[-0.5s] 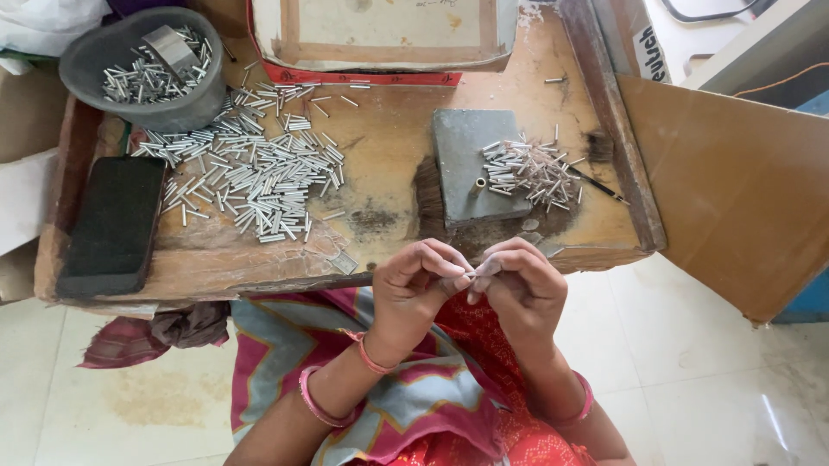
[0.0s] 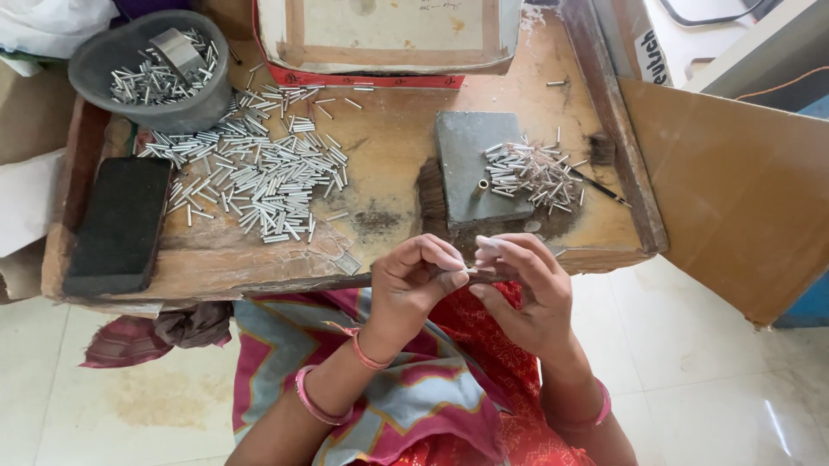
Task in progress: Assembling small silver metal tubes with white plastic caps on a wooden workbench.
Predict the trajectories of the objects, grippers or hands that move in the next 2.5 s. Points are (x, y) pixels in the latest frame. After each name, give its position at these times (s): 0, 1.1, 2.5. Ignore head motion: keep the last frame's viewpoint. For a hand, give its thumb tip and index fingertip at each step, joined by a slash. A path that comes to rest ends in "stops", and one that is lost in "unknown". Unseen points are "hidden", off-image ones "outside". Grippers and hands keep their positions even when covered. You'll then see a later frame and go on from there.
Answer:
small silver tube with white cap: (473, 271) (485, 284) (472, 169)
left hand: (465, 279)/(455, 270) (483, 283)/(464, 288) (431, 159)/(423, 142)
right hand: (476, 280)/(486, 242) (492, 282)/(501, 275) (479, 183)/(477, 170)

